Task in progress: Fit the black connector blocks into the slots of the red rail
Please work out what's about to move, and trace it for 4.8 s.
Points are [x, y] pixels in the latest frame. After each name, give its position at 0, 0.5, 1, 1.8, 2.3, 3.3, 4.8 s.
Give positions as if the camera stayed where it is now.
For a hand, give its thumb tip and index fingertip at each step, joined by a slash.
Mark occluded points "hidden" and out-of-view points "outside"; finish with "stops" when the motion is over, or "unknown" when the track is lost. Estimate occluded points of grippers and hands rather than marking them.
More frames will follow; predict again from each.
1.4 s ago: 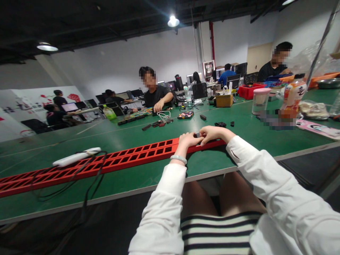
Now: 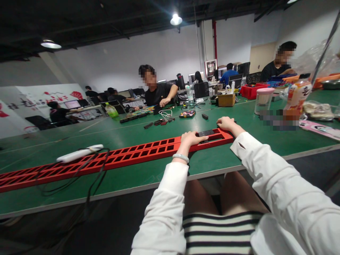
black connector block: hidden [217, 125] [215, 117] [214, 126] [213, 129] [213, 131] [210, 131]
right hand: [219, 125]/[217, 125] [219, 126]/[216, 125] [217, 118]/[215, 115] [212, 122]/[212, 120] [210, 129]/[209, 127] [211, 132]/[209, 128] [209, 138]/[208, 132]

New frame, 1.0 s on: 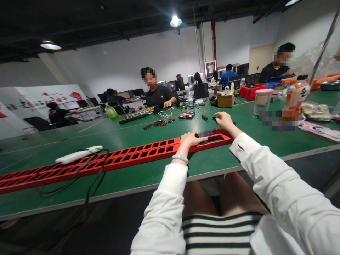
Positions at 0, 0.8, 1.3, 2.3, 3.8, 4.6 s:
black connector block: [215, 118] [214, 127] [213, 130] [212, 131] [210, 132] [205, 139]
right hand: [217, 119]/[214, 115] [211, 123]/[211, 121] [210, 130]/[208, 127] [211, 133]/[208, 128] [208, 139]/[207, 133] [208, 142]/[207, 138]

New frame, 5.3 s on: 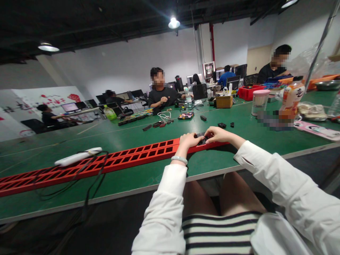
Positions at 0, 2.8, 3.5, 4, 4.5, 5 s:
black connector block: [224, 126] hidden [226, 120] [211, 135] [210, 138] [209, 139]
right hand: [207, 143]/[206, 138] [221, 131]/[218, 128] [223, 128]/[223, 121] [213, 140]/[210, 133] [211, 144]/[209, 136] [211, 143]/[209, 138]

